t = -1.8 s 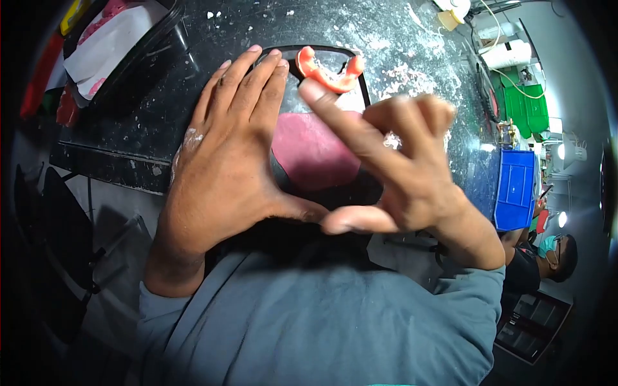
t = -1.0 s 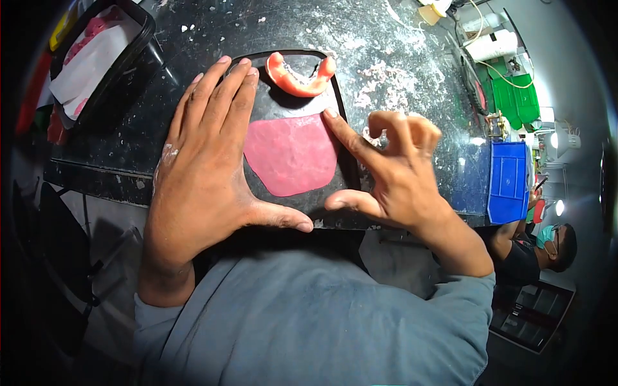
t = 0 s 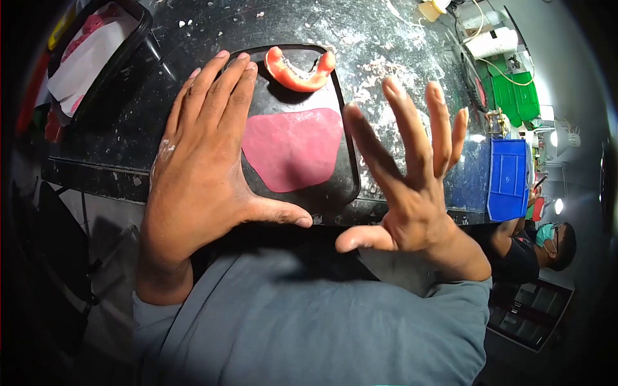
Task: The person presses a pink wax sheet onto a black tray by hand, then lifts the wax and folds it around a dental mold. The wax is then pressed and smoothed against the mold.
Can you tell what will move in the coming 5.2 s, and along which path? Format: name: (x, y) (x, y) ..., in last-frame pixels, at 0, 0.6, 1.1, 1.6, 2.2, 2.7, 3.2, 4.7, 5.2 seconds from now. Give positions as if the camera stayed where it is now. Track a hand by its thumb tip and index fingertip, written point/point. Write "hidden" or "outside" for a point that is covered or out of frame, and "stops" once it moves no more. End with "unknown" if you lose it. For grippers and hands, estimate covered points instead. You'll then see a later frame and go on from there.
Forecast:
pink wax sheet: (292, 149) (292, 149) (292, 149) (292, 149) (292, 149) (292, 149) (292, 149) (253, 148) (273, 152)
right hand: (319, 236)/(334, 124) (313, 238)/(322, 138) (319, 241)/(321, 138) (321, 239)/(313, 138) (308, 246)/(303, 118) (317, 221)/(316, 123) (322, 199)/(342, 111) (248, 163)/(229, 127) (258, 146)/(249, 123)

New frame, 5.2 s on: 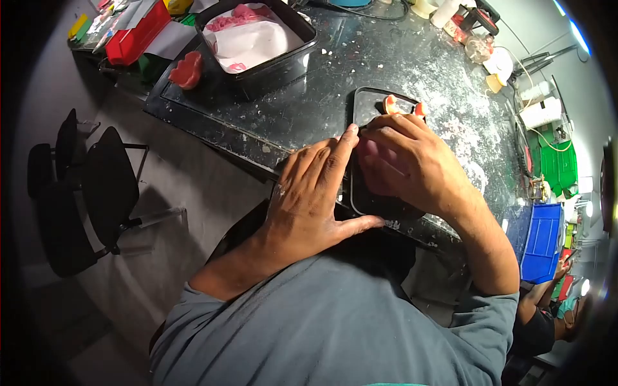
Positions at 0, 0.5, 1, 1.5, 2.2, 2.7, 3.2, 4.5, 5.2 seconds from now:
pink wax sheet: (380, 166) (379, 167) (391, 173) (394, 177) (491, 133) (506, 113) (513, 121) (486, 127) (477, 124)
horseshoe-shaped dental mold: (404, 109) (404, 109) (404, 109) (404, 109) (404, 109) (400, 120) (459, 96) hidden hidden
left hand: (370, 220)/(352, 124) (371, 221)/(353, 125) (372, 220)/(363, 126) (371, 217)/(374, 132) (431, 119)/(446, 79) (404, 134)/(439, 116) (473, 90)/(470, 91) (485, 130)/(486, 123) (473, 122)/(476, 118)
right hand: (377, 155)/(374, 138) (372, 157)/(368, 135) (390, 160)/(391, 146) (403, 169)/(392, 155) (518, 136)/(500, 119) (531, 118)/(518, 104) (530, 125)/(525, 110) (500, 125)/(502, 120) (493, 125)/(488, 112)

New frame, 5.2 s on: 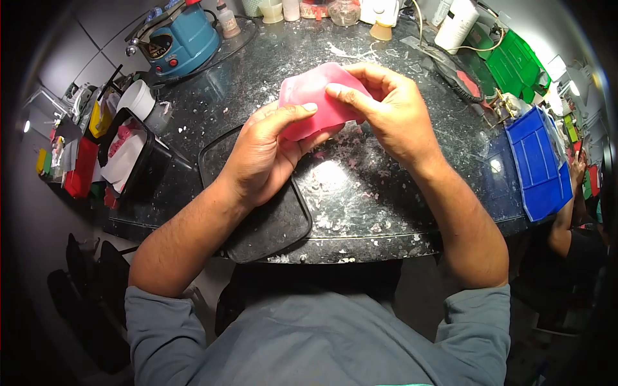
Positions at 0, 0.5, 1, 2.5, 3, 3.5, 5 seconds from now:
pink wax sheet: (322, 99) (312, 93) (318, 98) (309, 71) (310, 71) (313, 66) (304, 83)
left hand: (301, 106)/(320, 94) (302, 111)/(316, 101) (315, 109)/(323, 98) (274, 86)/(299, 85) (277, 85)/(307, 79) (276, 86)/(306, 79) (311, 100)/(310, 74)
right hand: (333, 87)/(328, 76) (328, 100)/(327, 77) (330, 101)/(329, 80) (327, 114)/(319, 97) (323, 114)/(326, 109) (326, 108)/(324, 95) (326, 92)/(320, 89)

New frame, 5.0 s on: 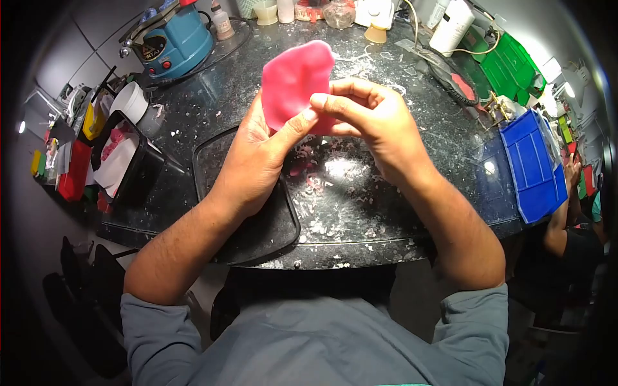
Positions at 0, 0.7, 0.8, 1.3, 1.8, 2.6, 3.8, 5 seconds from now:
pink wax sheet: (298, 87) (316, 110) (319, 110) (314, 125) (320, 130) (330, 138) (320, 145) (306, 95)
left hand: (305, 104)/(304, 77) (306, 100)/(315, 90) (309, 103)/(317, 94) (309, 113)/(316, 101) (312, 106)/(325, 104) (311, 113)/(322, 115) (308, 116)/(320, 113) (269, 84)/(295, 85)
right hand: (320, 96)/(314, 93) (325, 97)/(317, 81) (325, 99)/(319, 85) (318, 110)/(312, 90) (328, 109)/(312, 94) (336, 99)/(319, 100) (328, 98)/(316, 99) (322, 108)/(310, 83)

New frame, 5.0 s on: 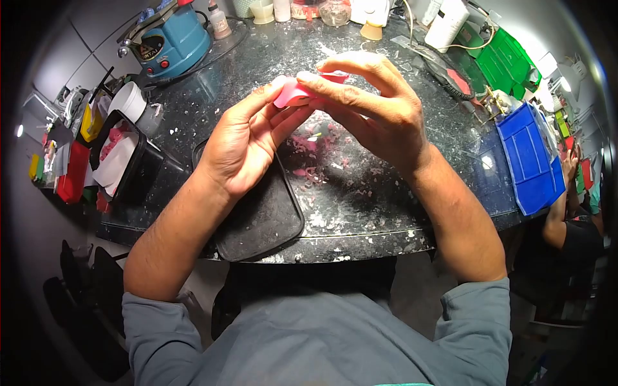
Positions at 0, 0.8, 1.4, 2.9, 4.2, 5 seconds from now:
pink wax sheet: (304, 90) (318, 71) (323, 77) (327, 70) (315, 82) (319, 73)
horseshoe-shaped dental mold: (300, 100) (313, 86) (323, 88) (317, 97) stops
left hand: (268, 80)/(293, 80) (301, 110)/(296, 54) (294, 106)/(302, 66) (316, 123)/(292, 39) (322, 126)/(309, 51) (311, 123)/(285, 51)
right hand: (320, 102)/(308, 77) (330, 97)/(334, 49) (323, 108)/(321, 51) (326, 111)/(328, 42) (328, 105)/(326, 65) (323, 108)/(326, 43)

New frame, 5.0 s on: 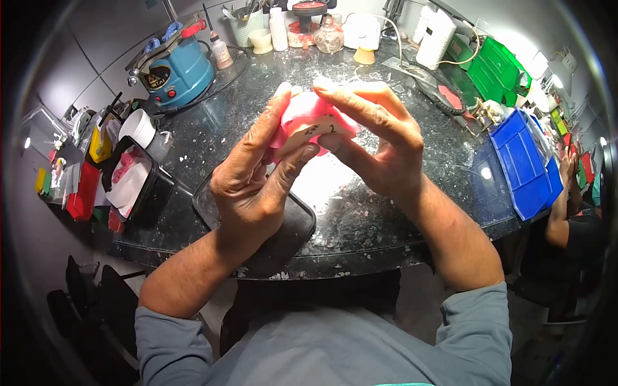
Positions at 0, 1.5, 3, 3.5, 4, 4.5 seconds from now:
pink wax sheet: (311, 110) (298, 121) (303, 101) (316, 111) (325, 121) (283, 104)
left hand: (307, 153)/(281, 91) (313, 148)/(318, 116) (286, 119)/(298, 96) (298, 134)/(307, 102) (306, 145)/(309, 117) (255, 99)/(281, 96)
right hand: (317, 140)/(314, 86) (316, 144)/(312, 111) (318, 140)/(314, 120) (328, 116)/(353, 62) (329, 129)/(314, 107) (378, 72)/(383, 84)

